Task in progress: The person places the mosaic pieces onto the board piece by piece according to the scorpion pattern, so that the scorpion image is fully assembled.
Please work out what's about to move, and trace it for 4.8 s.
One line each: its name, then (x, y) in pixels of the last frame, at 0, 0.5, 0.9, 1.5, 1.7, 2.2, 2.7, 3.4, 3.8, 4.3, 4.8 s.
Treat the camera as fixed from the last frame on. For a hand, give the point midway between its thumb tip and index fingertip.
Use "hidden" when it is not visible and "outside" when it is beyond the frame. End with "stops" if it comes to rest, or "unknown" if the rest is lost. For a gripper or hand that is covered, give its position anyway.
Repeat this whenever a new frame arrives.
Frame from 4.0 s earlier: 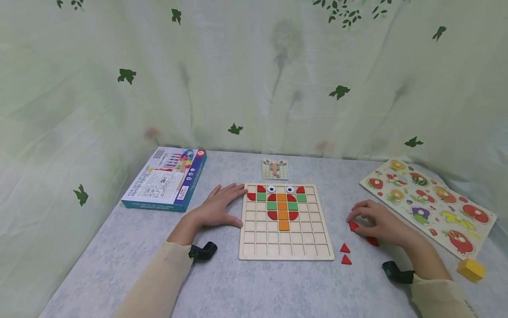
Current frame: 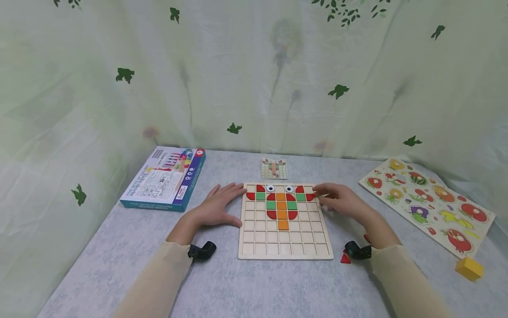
red quarter-circle mosaic piece: (367, 238) (367, 238) (367, 238) (367, 238) (368, 234) (363, 226) (353, 217) (325, 207) (304, 212) (293, 222) (287, 232)
right hand: (307, 195) (321, 213) (339, 227) (357, 235) (357, 233) (353, 228) (343, 217) (317, 207) (297, 212) (282, 222) (278, 232)

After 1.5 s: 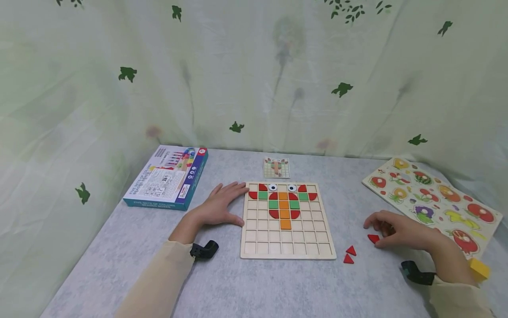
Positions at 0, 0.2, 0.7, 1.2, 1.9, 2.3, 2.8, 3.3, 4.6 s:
red quarter-circle mosaic piece: (373, 238) (371, 234) (366, 226) (356, 217) (328, 207) (307, 211) (295, 222) (290, 232) (287, 235)
right hand: (360, 235) (360, 233) (357, 228) (346, 216) (320, 207) (300, 212) (284, 221) (280, 231) (280, 236)

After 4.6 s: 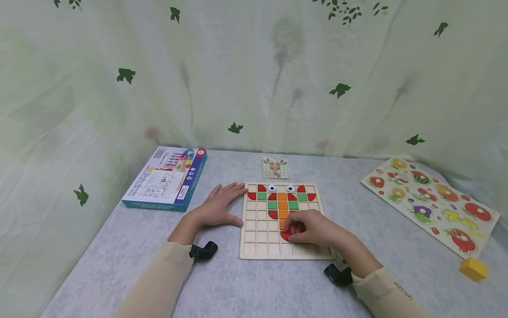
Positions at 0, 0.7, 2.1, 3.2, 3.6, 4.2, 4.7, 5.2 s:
red triangle mosaic piece: hidden hidden (348, 250) (332, 227) (328, 222) (301, 231) (296, 236) (296, 238)
right hand: (279, 237) (282, 229) (337, 241) (324, 229) (321, 222) (292, 231) (288, 236) (286, 238)

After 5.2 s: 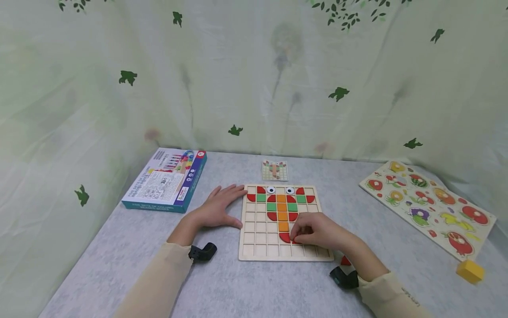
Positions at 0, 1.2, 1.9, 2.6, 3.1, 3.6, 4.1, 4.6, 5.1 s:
red triangle mosaic piece: (345, 261) (345, 261) (345, 261) (342, 257) (337, 245) (337, 241) (334, 232) (324, 229) (309, 227)
right hand: (285, 240) (301, 232) (323, 239) (329, 247) (327, 242) (329, 242) (325, 232) (314, 229) (299, 229)

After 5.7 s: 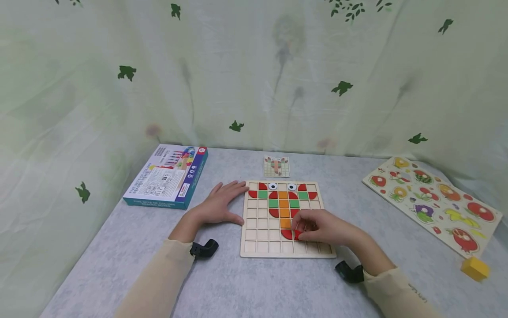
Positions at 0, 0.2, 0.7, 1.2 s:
red triangle mosaic piece: (299, 232) (298, 234) (298, 242) (298, 245)
right hand: (287, 234) (286, 236) (287, 243) (289, 244)

